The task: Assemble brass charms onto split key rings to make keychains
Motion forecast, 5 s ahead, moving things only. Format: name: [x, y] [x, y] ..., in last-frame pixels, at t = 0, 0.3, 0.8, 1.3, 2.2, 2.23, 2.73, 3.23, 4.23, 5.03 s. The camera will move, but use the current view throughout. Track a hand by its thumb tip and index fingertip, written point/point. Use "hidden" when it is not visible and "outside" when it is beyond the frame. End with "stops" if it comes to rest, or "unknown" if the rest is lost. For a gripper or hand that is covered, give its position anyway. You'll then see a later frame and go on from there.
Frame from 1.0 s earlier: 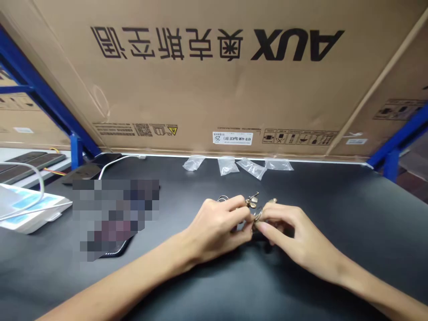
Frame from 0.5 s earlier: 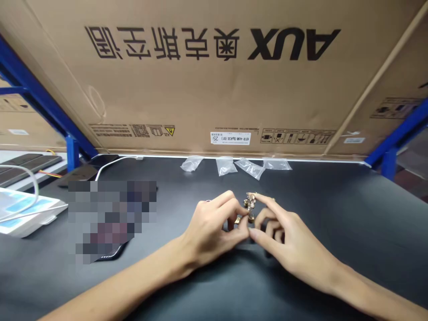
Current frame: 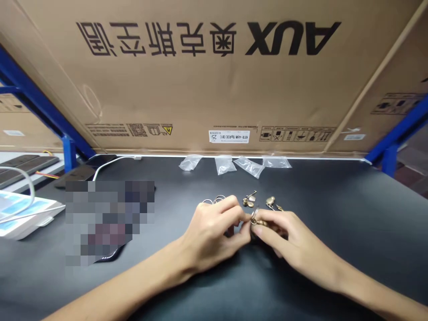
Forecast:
silver split key ring: [254, 218] [259, 219] [257, 211] [248, 219] [244, 240] stops
silver split key ring: [219, 199] [219, 199] [219, 199] [219, 199] [219, 199] [219, 199] [219, 199] [219, 199] [219, 199] [228, 190]
flat brass charm: [262, 223] [266, 230] [258, 227] [249, 235] [252, 217] stops
left hand: [243, 221]/[246, 227] [243, 219]/[243, 226] [251, 213]/[258, 216] [243, 212]/[259, 211] [234, 208]/[238, 215] [228, 198]/[233, 208] [185, 165]/[195, 168] [192, 173]/[197, 172] [212, 190]/[213, 193] [225, 192]/[224, 196]
right hand: [253, 226]/[258, 243] [261, 220]/[273, 246] [256, 218]/[255, 240] [249, 225]/[262, 250] [262, 217]/[253, 209] [265, 211]/[256, 205] [285, 175]/[280, 170] [288, 182]/[279, 177] [281, 192]/[276, 190] [271, 189]/[269, 192]

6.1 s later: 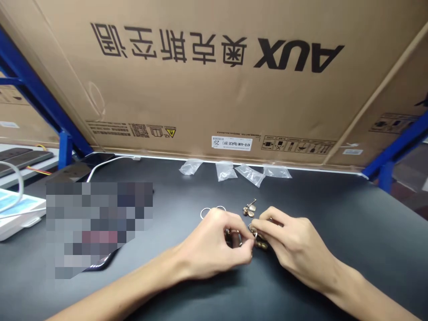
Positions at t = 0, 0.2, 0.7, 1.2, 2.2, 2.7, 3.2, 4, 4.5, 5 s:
silver split key ring: [254, 235] [254, 235] [252, 237] [235, 204] [242, 214] [243, 215] [245, 216] [227, 189] [231, 196] [242, 209]
brass pendant charm: [251, 208] [251, 208] [251, 208] [249, 209] [248, 214] [247, 217] [240, 209] [229, 197] [234, 206] hidden
left hand: [251, 243]/[257, 257] [249, 244]/[254, 256] [245, 252]/[248, 257] [232, 210]/[235, 215] [237, 223]/[241, 232] [237, 223]/[245, 228] [239, 224]/[247, 228] [231, 196]/[229, 202] [234, 202]/[232, 208] [236, 218]/[241, 221]
right hand: [267, 228]/[253, 232] [266, 227]/[253, 232] [261, 230]/[250, 234] [254, 215]/[257, 215] [248, 214]/[246, 220] [252, 217]/[245, 229] [252, 220]/[245, 232] [260, 205]/[256, 205] [257, 211]/[253, 213] [258, 209]/[255, 212]

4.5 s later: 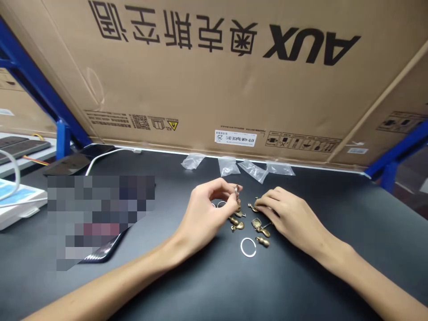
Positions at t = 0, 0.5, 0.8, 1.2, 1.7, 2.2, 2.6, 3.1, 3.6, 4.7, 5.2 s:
silver split key ring: [237, 191] [247, 204] [250, 207] [249, 208] [249, 208] [249, 210] [237, 188] [238, 192] [249, 205] [252, 202] [247, 203]
left hand: [240, 197]/[238, 203] [241, 213]/[247, 216] [244, 215]/[248, 220] [244, 216]/[249, 219] [243, 216]/[250, 220] [245, 216]/[249, 221] [242, 193]/[240, 198] [244, 192]/[238, 199] [243, 214]/[248, 217] [250, 206]/[255, 212] [245, 203]/[250, 206]
right hand: [261, 207]/[257, 209] [264, 204]/[261, 208] [261, 209]/[258, 213] [260, 210]/[256, 216] [258, 208]/[256, 215] [262, 219]/[252, 218] [265, 202]/[259, 200] [258, 209]/[254, 212] [259, 206]/[256, 210] [253, 211]/[249, 209] [260, 206]/[255, 203]

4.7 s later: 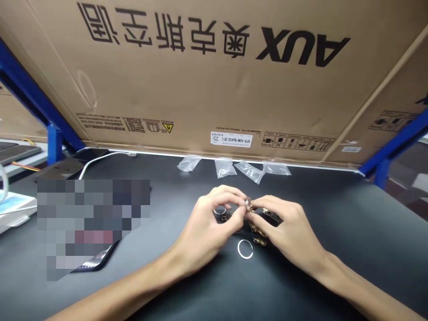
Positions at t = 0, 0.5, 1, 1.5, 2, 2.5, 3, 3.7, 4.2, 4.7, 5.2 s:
silver split key ring: [247, 204] [243, 204] [247, 220] [247, 202] stops
silver split key ring: [220, 210] hidden hidden hidden [221, 213] [238, 212] [245, 209] [250, 212] [251, 213] [251, 215] [251, 219]
brass pendant charm: hidden hidden [250, 216] [260, 203] hidden hidden hidden hidden hidden hidden hidden
brass teardrop charm: [250, 207] [251, 205] [260, 206] [268, 208] hidden hidden hidden hidden hidden hidden hidden
flat brass charm: [238, 214] [238, 214] [238, 214] [238, 214] [238, 214] [240, 221] [247, 211] [253, 215] [254, 215] [253, 219] hidden
left hand: [246, 208]/[251, 213] [241, 205]/[245, 208] [245, 208]/[247, 199] [236, 211]/[239, 211] [221, 203]/[217, 211] [233, 212]/[230, 215] [247, 209]/[249, 218] [253, 218]/[257, 225] [253, 216]/[258, 224] [253, 219]/[255, 234] [248, 227]/[254, 234]
right hand: [249, 213]/[245, 210] [256, 207]/[251, 204] [256, 214]/[248, 213] [258, 205]/[255, 197] [254, 212]/[248, 213] [246, 223]/[243, 221] [257, 208]/[252, 210] [257, 206]/[256, 212] [258, 206]/[257, 212] [256, 210]/[253, 214] [255, 211]/[252, 214]

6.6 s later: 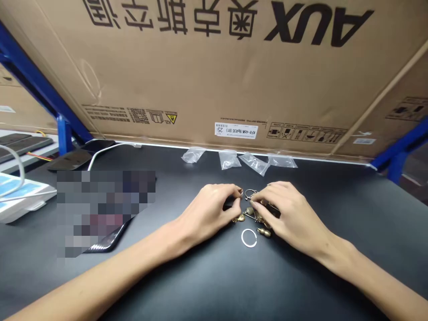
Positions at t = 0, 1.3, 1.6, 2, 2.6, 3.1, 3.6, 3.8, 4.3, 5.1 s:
silver split key ring: [240, 193] [248, 197] [235, 180] [233, 177] [244, 191] [245, 193] [235, 182] [238, 183] [250, 200] [247, 199]
small brass pendant charm: hidden hidden [235, 214] [241, 219] [251, 197] [247, 200] [237, 197] [241, 198] hidden hidden
brass teardrop charm: [239, 218] [239, 218] [239, 218] [239, 218] [239, 218] [239, 218] [245, 223] [252, 200] stops
left hand: [238, 202]/[240, 206] [243, 205]/[244, 212] [239, 182]/[237, 190] [235, 176]/[234, 186] [242, 199]/[243, 203] [243, 192]/[245, 200] [237, 180]/[237, 189] [240, 181]/[239, 190] [248, 206]/[251, 211] [243, 201]/[248, 202]
right hand: [256, 204]/[253, 207] [258, 206]/[251, 204] [255, 207]/[248, 202] [245, 220]/[241, 222] [258, 195]/[255, 199] [257, 209]/[248, 203] [250, 221]/[245, 224] [257, 204]/[254, 206] [258, 204]/[255, 206] [257, 210]/[250, 207]

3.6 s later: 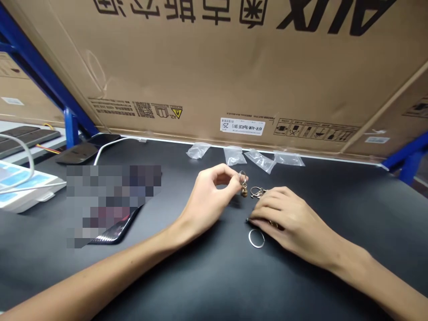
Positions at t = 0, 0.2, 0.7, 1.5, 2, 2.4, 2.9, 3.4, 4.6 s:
silver split key ring: [242, 178] [246, 179] [258, 197] [255, 195] [252, 189] [259, 206] [241, 196] stops
silver split key ring: hidden hidden hidden hidden hidden hidden hidden [214, 200] [263, 202]
flat brass charm: [244, 190] [247, 192] hidden hidden [258, 192] [258, 200] [232, 189] [232, 189] hidden
brass teardrop charm: [251, 220] [259, 197] [261, 198] [257, 199] [263, 197] [266, 195] [251, 197] [251, 197] hidden
left hand: [244, 176]/[244, 185] [248, 177]/[246, 186] [255, 203]/[258, 208] [250, 198]/[255, 199] [253, 191]/[248, 196] [259, 198]/[259, 208] [225, 179]/[224, 186] [210, 194]/[206, 199] [265, 203]/[266, 213]
right hand: [257, 219]/[251, 221] [265, 201]/[262, 203] [266, 201]/[262, 203] [265, 207]/[258, 204] [270, 202]/[268, 204] [280, 197]/[270, 202] [278, 190]/[275, 187] [274, 194]/[267, 192] [272, 194]/[263, 196]

